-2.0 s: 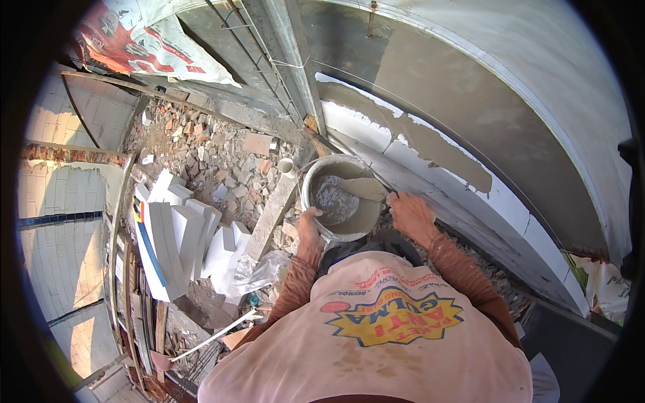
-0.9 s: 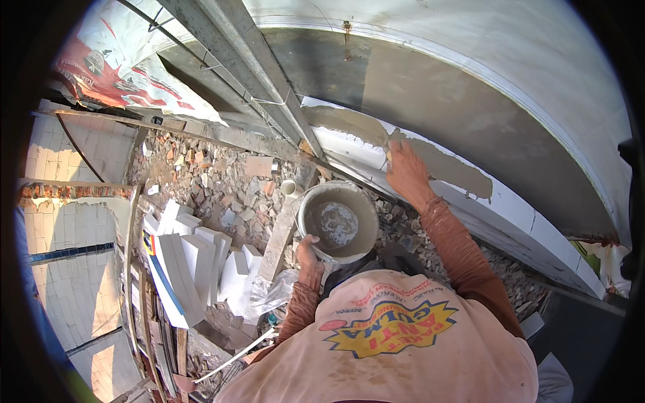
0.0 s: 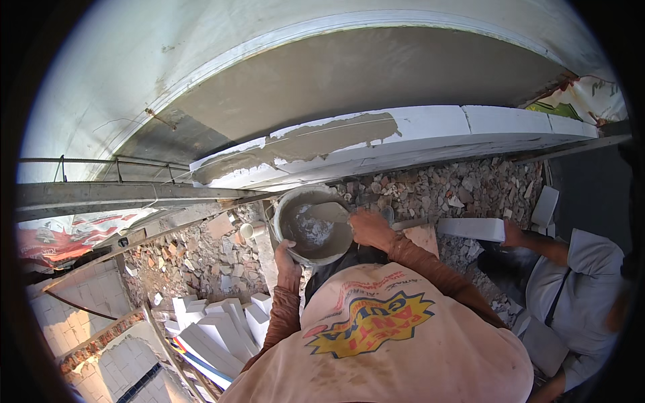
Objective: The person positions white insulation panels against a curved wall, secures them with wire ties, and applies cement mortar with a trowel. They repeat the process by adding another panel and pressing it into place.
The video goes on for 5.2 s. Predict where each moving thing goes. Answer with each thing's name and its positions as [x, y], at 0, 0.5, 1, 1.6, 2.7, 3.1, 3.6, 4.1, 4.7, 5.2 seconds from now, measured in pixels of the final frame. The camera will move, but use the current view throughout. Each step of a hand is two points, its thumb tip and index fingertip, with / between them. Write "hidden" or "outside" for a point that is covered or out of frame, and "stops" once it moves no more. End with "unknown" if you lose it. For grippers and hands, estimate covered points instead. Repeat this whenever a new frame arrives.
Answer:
white mortar bucket: [313, 225] [359, 210] [366, 210] [382, 213] [400, 189] stops
wooden-handled trowel: [337, 215] [367, 213] [401, 133] [368, 227] [411, 201] stops
large white block panel: [471, 229] [471, 229] [471, 229] [471, 229] [505, 229] [511, 231] [477, 255] [407, 232] [370, 211] [332, 162]
left hand: [291, 242]/[294, 234] [332, 225]/[336, 219] [343, 226]/[345, 220] [360, 212]/[363, 210] [380, 200]/[376, 202] [404, 221]/[402, 225] [397, 224]/[407, 226] [287, 214]/[300, 208] [244, 202]/[260, 209] [216, 150]/[233, 162]
right hand: [357, 230]/[357, 222] [409, 220]/[406, 218] [444, 160]/[445, 144] [409, 234]/[417, 226] [499, 255]/[516, 269] [513, 269]/[534, 272] [522, 277]/[546, 264] [516, 226]/[500, 224] [495, 182]/[474, 180] [461, 147]/[447, 146]

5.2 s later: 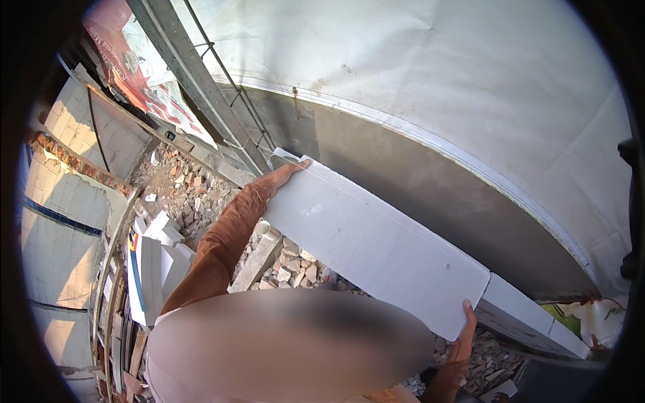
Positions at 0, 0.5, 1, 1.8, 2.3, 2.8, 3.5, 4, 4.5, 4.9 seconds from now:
large white block panel: [373, 242] [386, 222] [391, 206] [392, 211] [401, 223] [395, 224] [368, 206] [367, 205] [366, 201] [372, 201]
left hand: [310, 161]/[312, 179] [298, 142]/[309, 154] [269, 134]/[295, 137] [317, 180]/[319, 151] [326, 184]/[375, 159] [311, 179]/[368, 158] [280, 164]/[335, 141] [275, 162]/[331, 139] [274, 158]/[326, 135] [275, 161]/[327, 135]
right hand: [468, 302]/[459, 295] [474, 294]/[482, 278] [474, 297]/[489, 274] [458, 291]/[471, 270] [457, 288]/[469, 270] [450, 291]/[467, 272] [421, 268]/[444, 246] [417, 267]/[440, 245] [415, 261]/[444, 229] [419, 260]/[448, 225]

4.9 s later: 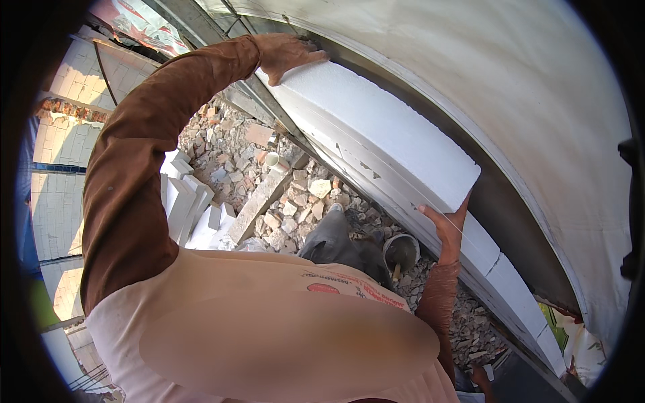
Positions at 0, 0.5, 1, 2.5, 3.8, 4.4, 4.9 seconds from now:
large white block panel: [375, 133] [374, 132] [364, 121] [352, 109] [364, 121] [363, 116] [360, 117]
left hand: [266, 81]/[326, 55] [288, 63]/[321, 53] [249, 111]/[249, 104] [260, 95]/[273, 91] [260, 74]/[274, 72] stops
right hand: [417, 207]/[459, 175] [418, 209]/[453, 178] [425, 210]/[440, 198] [452, 226]/[475, 204] [434, 214]/[450, 199] [434, 210]/[458, 197] [434, 212]/[456, 199]

